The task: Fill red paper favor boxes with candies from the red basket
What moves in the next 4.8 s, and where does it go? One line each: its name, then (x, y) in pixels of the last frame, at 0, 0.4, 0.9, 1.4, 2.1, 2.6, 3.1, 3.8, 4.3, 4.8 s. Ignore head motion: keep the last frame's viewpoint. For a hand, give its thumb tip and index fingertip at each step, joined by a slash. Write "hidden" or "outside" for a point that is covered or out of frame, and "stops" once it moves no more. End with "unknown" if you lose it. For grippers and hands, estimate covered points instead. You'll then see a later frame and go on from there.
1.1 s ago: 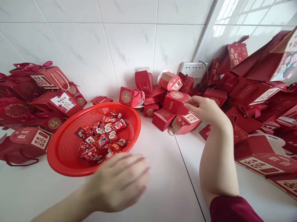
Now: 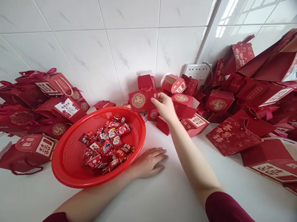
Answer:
red favor box with gold emblem: (143, 100) (165, 141) (159, 147) (162, 150) (166, 154) (168, 154) (168, 159) (163, 152) (163, 148) hidden
left hand: (164, 169)/(169, 157) (161, 173)/(163, 175) (164, 167)/(167, 158) (166, 176)/(172, 178) (162, 177)/(171, 175) (169, 170)/(170, 161) (173, 182)/(174, 166) (161, 163)/(164, 158) (161, 163)/(163, 152) unknown
right hand: (152, 100)/(154, 101) (171, 138)/(167, 145) (177, 155)/(171, 165) (167, 135)/(160, 126) (170, 138)/(168, 138) (168, 137)/(170, 141) (170, 140)/(172, 146) (164, 145)/(167, 145) (179, 141)/(179, 139) (176, 143)/(175, 142)

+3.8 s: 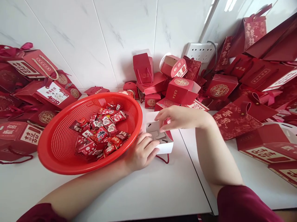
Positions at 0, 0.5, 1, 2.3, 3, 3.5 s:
red and white wrapped candy: hidden hidden hidden (122, 117) (169, 116) (163, 142)
right hand: (160, 131)/(162, 131) (175, 127)/(175, 125) (172, 129)/(171, 129) (123, 123)/(118, 117) (169, 121)/(163, 112) (174, 123)/(167, 113)

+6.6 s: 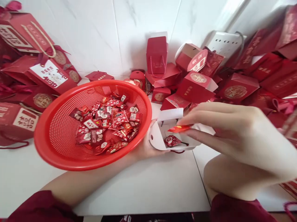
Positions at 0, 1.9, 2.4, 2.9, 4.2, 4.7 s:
red favor box with gold emblem: (174, 134) hidden hidden (170, 133) (175, 144) (171, 127)
red and gold wrapped candy: (179, 128) hidden hidden (169, 131) (169, 131) hidden
red candy with round white label: hidden hidden (96, 140) (167, 116) (184, 131) (173, 129)

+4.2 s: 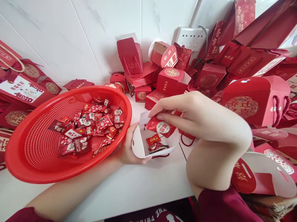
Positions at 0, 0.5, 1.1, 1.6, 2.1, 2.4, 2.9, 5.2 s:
red favor box with gold emblem: (154, 141) (152, 125) (160, 125) (154, 123) (147, 122) (147, 122) (148, 121) outside
red candy with round white label: (161, 126) (154, 126) (154, 126) hidden hidden hidden hidden hidden
left hand: (151, 158)/(138, 123) (150, 137)/(136, 113) (150, 147)/(145, 145) (158, 138)/(154, 130) (143, 132)/(147, 124) (140, 130)/(145, 119) (145, 132)/(147, 121) outside
right hand: (163, 114)/(150, 119) (158, 103)/(151, 100) (164, 105)/(160, 106) (166, 108)/(162, 110) (149, 116)/(159, 121) (152, 126)/(156, 122) (154, 113)/(146, 112) (156, 100)/(157, 101)

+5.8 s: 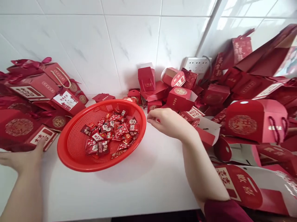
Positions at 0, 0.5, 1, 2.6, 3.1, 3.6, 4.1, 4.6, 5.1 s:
red favor box with gold emblem: (14, 130) (20, 127) stops
red favor box with rounded flaps: (253, 190) (253, 190) (253, 190) (253, 190) (222, 184) (172, 135) (166, 126) (173, 154) (168, 155)
right hand: (151, 120)/(150, 125) (151, 113)/(147, 116) (156, 105)/(154, 107) (147, 108)/(145, 111) (216, 173)/(226, 166) (194, 135)/(182, 121) (178, 143)/(167, 145) (179, 151)/(179, 146) (171, 156)/(176, 143)

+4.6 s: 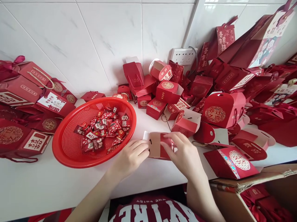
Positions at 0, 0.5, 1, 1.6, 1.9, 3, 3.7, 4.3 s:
red favor box with rounded flaps: (160, 146) (157, 146) (158, 145) (157, 141) (154, 141) (150, 143) stops
red and white wrapped candy: hidden hidden hidden hidden hidden hidden (120, 121) (113, 109)
left hand: (144, 152)/(149, 155) (149, 164)/(153, 153) (154, 154)/(155, 148) (155, 153)/(149, 149) (155, 152)/(151, 145) (117, 122)/(117, 118) (125, 123)/(127, 121) (123, 112)/(121, 111)
right hand: (164, 143)/(165, 139) (158, 148)/(163, 136) (155, 148)/(161, 132) (171, 132)/(170, 126) (164, 136)/(161, 141) (156, 152)/(155, 143) (158, 149)/(155, 144) (158, 148)/(155, 144)

